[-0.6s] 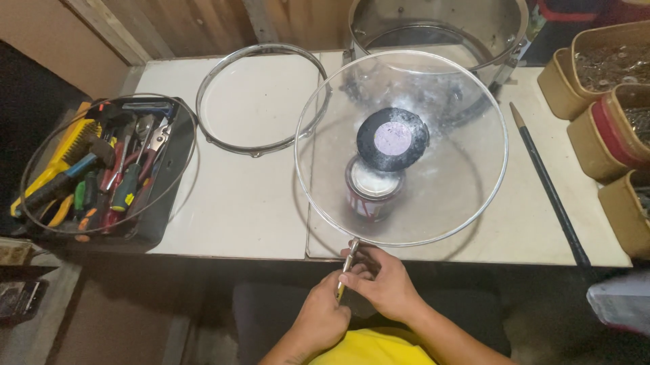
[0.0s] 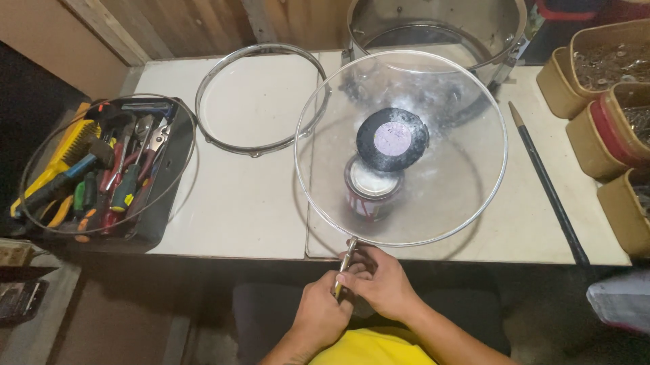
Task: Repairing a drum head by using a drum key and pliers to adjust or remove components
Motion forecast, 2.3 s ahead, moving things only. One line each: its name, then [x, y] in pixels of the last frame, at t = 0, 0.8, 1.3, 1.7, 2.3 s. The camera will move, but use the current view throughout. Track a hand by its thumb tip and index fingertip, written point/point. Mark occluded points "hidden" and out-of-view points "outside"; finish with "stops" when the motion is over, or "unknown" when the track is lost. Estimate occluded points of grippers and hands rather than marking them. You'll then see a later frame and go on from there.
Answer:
left hand: [347, 292]/[348, 285] [341, 308]/[356, 273] [342, 305]/[358, 271] [340, 303]/[352, 280] [353, 298]/[352, 281]
right hand: [339, 276]/[345, 251] [342, 282]/[345, 259] [344, 281]/[347, 256] [345, 280]/[345, 256] [337, 279]/[346, 264]

